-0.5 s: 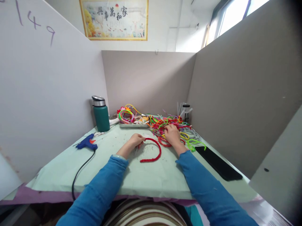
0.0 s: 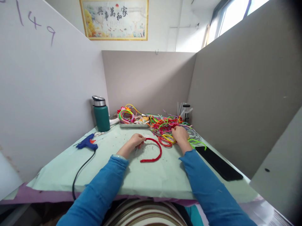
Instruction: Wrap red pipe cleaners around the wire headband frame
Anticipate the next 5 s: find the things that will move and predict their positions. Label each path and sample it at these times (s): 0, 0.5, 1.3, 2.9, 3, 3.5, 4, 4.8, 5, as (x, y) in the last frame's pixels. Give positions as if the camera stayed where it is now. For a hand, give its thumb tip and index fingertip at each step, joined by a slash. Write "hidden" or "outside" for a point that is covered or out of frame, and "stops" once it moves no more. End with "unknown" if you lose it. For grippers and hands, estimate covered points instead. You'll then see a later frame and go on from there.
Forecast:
red pipe cleaner: hidden (165, 128) (161, 126) (159, 134) (178, 141) (166, 155) (153, 162) (152, 160) (152, 160)
pink pipe cleaner: hidden hidden hidden (165, 130) (163, 130) (158, 132) (165, 130) hidden hidden
left hand: (146, 139)/(145, 143) (148, 136)/(146, 142) (152, 137)/(152, 138) (135, 128)/(133, 125) (140, 128)/(140, 127) (153, 136)/(153, 136) (152, 137)/(152, 138) (150, 137)/(148, 140) (151, 139)/(149, 141)
right hand: (173, 129)/(175, 130) (170, 126)/(168, 131) (154, 133)/(156, 133) (162, 129)/(161, 130) (160, 129)/(159, 131) (151, 130)/(149, 131) (163, 132)/(163, 133) (151, 133)/(152, 137) (151, 135)/(152, 139)

